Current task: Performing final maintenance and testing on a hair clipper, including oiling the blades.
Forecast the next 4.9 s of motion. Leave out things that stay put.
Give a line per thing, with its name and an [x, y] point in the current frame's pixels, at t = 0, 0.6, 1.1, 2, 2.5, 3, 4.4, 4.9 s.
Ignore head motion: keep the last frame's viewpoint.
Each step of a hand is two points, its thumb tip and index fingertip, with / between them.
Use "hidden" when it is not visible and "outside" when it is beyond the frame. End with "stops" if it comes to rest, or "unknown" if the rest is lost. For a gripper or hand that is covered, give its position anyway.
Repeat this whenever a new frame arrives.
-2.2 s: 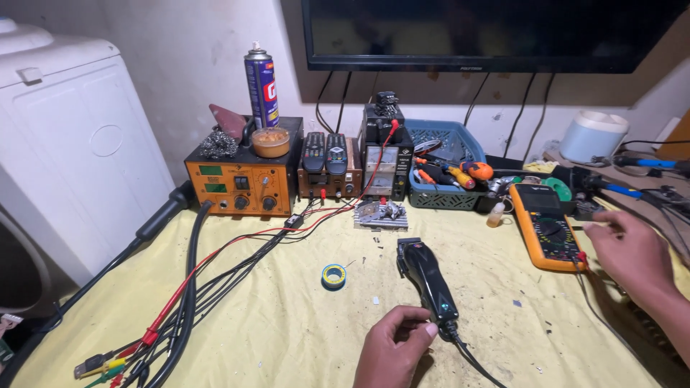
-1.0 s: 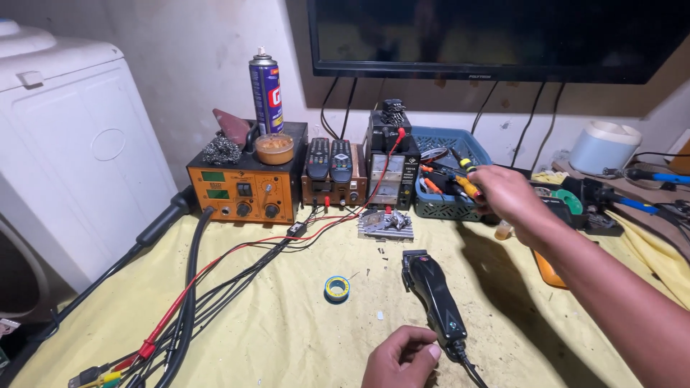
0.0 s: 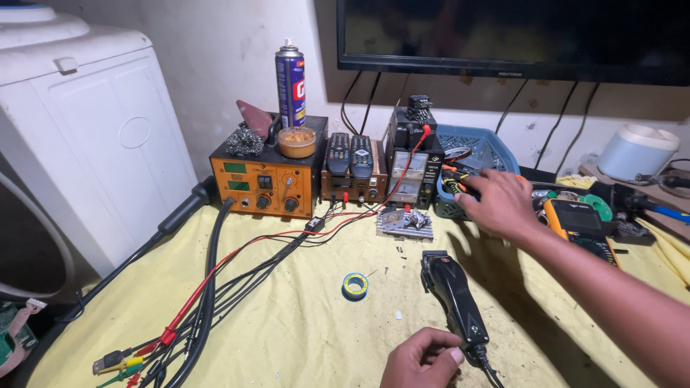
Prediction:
blue and yellow solder spool: [355, 286] [355, 286] [355, 286] [355, 286] [359, 280] [460, 369] [463, 364] [494, 279]
left hand: [458, 351]/[462, 345] [456, 347]/[460, 343] [457, 347]/[462, 342] [443, 333]/[441, 322] [378, 292]/[361, 272] outside/[466, 355] [450, 338]/[463, 357] [418, 327]/[415, 332]
right hand: [458, 194]/[466, 183] [531, 373]/[527, 360] [538, 379]/[530, 364] [539, 382]/[532, 366] [537, 385]/[529, 366] [482, 353]/[467, 345] [467, 368]/[462, 366] [504, 283]/[493, 282]

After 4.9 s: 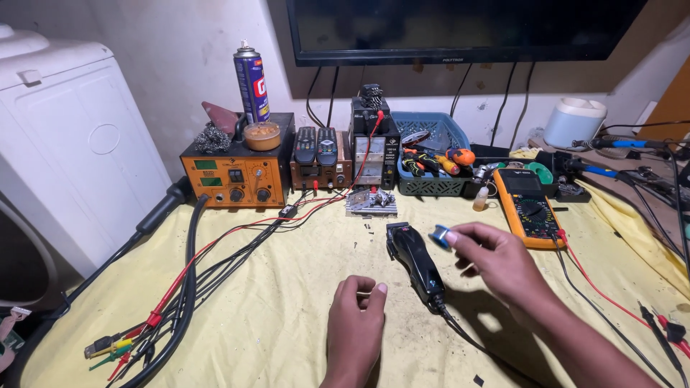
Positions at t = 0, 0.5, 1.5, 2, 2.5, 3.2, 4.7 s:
blue and yellow solder spool: [441, 236] [413, 152] [412, 163] stops
left hand: [381, 285]/[380, 291] [378, 302]/[381, 303] [379, 305]/[383, 306] [373, 298]/[382, 295] [372, 301]/[383, 294] [370, 301]/[384, 295] [365, 301]/[364, 275]
right hand: [449, 238]/[442, 239] [415, 150]/[420, 149] [415, 170]/[421, 160] [441, 318]/[448, 297] [443, 329]/[447, 306] [443, 328]/[447, 305] [424, 270]/[447, 221]

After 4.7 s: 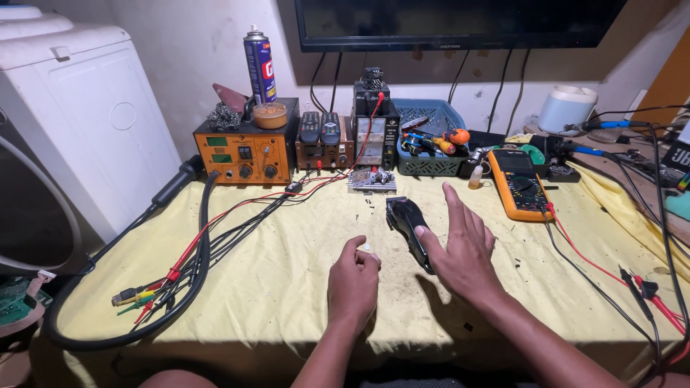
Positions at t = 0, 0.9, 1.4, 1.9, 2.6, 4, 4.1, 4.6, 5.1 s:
left hand: [367, 258]/[365, 238] [369, 258]/[370, 241] [361, 230]/[384, 272] [369, 231]/[378, 275] [365, 231]/[377, 274] [352, 228]/[377, 274] stops
right hand: [421, 230]/[443, 186] [418, 261]/[427, 231] [493, 223]/[490, 283] [482, 237]/[487, 293] [478, 241]/[485, 295] [457, 258]/[455, 281] [458, 266]/[454, 277] [532, 304]/[515, 303] [549, 302]/[532, 298]

